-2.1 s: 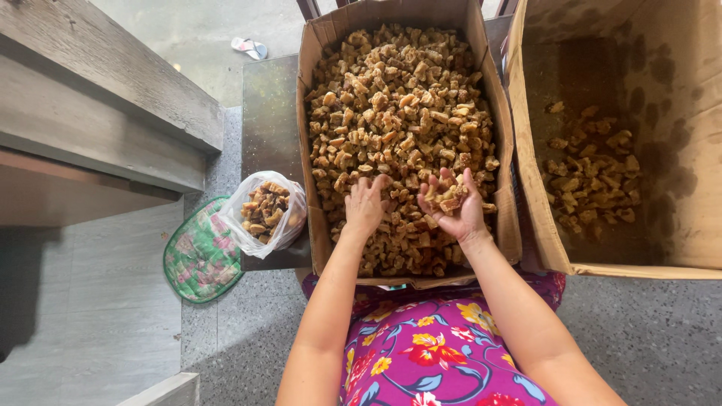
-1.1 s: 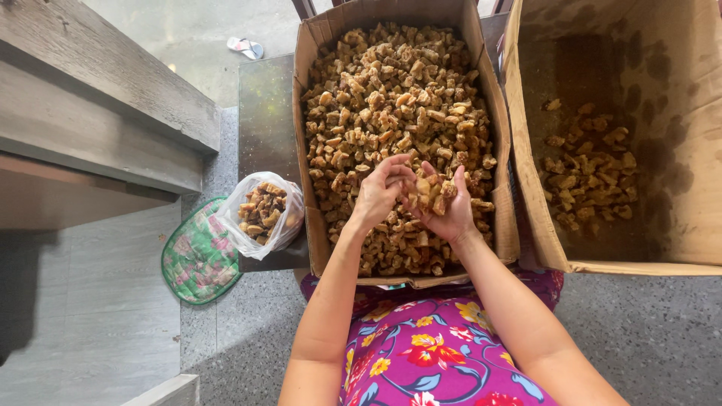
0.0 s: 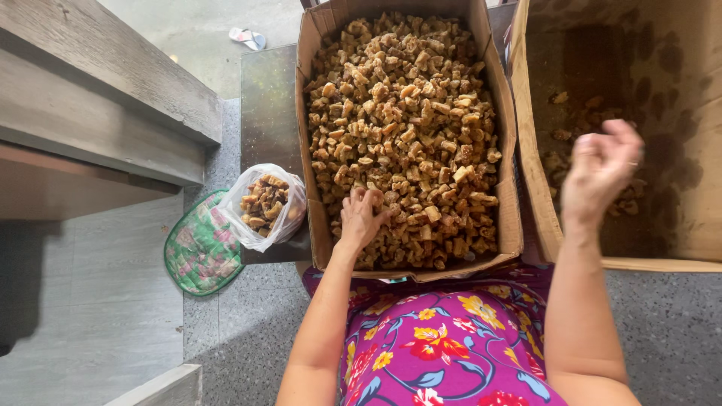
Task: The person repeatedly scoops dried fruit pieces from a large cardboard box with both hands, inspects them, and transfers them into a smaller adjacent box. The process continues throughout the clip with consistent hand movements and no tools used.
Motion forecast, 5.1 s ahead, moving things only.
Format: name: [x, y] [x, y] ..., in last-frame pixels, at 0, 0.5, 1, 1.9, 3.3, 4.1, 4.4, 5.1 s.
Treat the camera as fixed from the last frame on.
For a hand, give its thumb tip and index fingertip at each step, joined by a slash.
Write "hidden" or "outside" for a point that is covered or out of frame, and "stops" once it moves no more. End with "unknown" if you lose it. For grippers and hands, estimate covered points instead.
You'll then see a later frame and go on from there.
left hand: [389, 214]/[379, 195] [370, 217]/[369, 196] [378, 199]/[373, 188] [398, 168]/[409, 164] [392, 181]/[395, 170] [395, 180]/[399, 158] [399, 175]/[400, 160] [378, 169]/[382, 163]
right hand: [590, 134]/[608, 122] [421, 224]/[427, 182] [429, 183]/[421, 175] [441, 162]/[410, 164] [433, 174]/[415, 167] [431, 169]/[415, 162] [441, 162]/[408, 163] [445, 165]/[415, 160]

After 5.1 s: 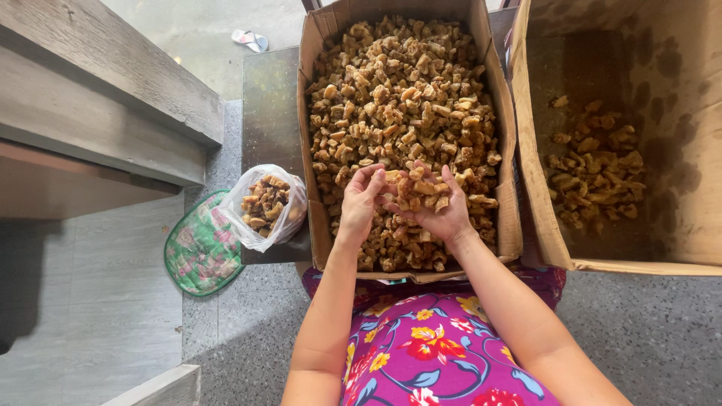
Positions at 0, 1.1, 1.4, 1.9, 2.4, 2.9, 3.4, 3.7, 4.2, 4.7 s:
handful of golden-brown dried pieces: hidden hidden hidden hidden [430, 183] [423, 193] [434, 183] [451, 188] [448, 197] [431, 196]
left hand: [381, 170]/[385, 164] [426, 201]/[406, 163] [444, 226]/[438, 178] [359, 220]/[363, 192] [367, 186]/[368, 170] [403, 165]/[423, 159] [378, 184]/[374, 170] [398, 216]/[394, 194] [369, 186]/[376, 177] [372, 178]/[385, 167]
right hand: [447, 167]/[418, 162] [627, 91]/[671, 72] [495, 138]/[499, 126] [423, 200]/[437, 175] [443, 165]/[425, 161] [444, 160]/[404, 164] [457, 157]/[421, 153] [480, 164]/[449, 157] [480, 173]/[443, 166] [462, 167]/[422, 165]

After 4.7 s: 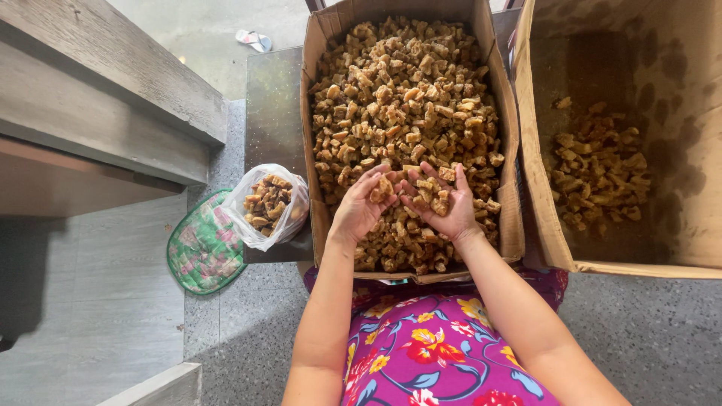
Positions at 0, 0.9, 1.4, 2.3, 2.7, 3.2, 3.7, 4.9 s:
handful of golden-brown dried pieces: [432, 194] [530, 147] hidden hidden hidden hidden hidden hidden
small clump of golden-brown dried pieces: [381, 189] [372, 184] [390, 179] [407, 172] [427, 177] [525, 149] [482, 174] [431, 182]
left hand: [373, 175]/[386, 165] [366, 177]/[377, 164] [379, 177]/[389, 172] [400, 172]/[398, 165] [428, 184]/[432, 163] [478, 226]/[485, 203] [391, 201]/[393, 187] [375, 161]/[373, 148]
right hand: [464, 165]/[424, 163] [527, 135]/[530, 124] [568, 122]/[605, 93] [410, 184]/[411, 172] [452, 160]/[430, 166] [561, 127]/[525, 126] [498, 151]/[479, 153] [447, 158]/[427, 161]

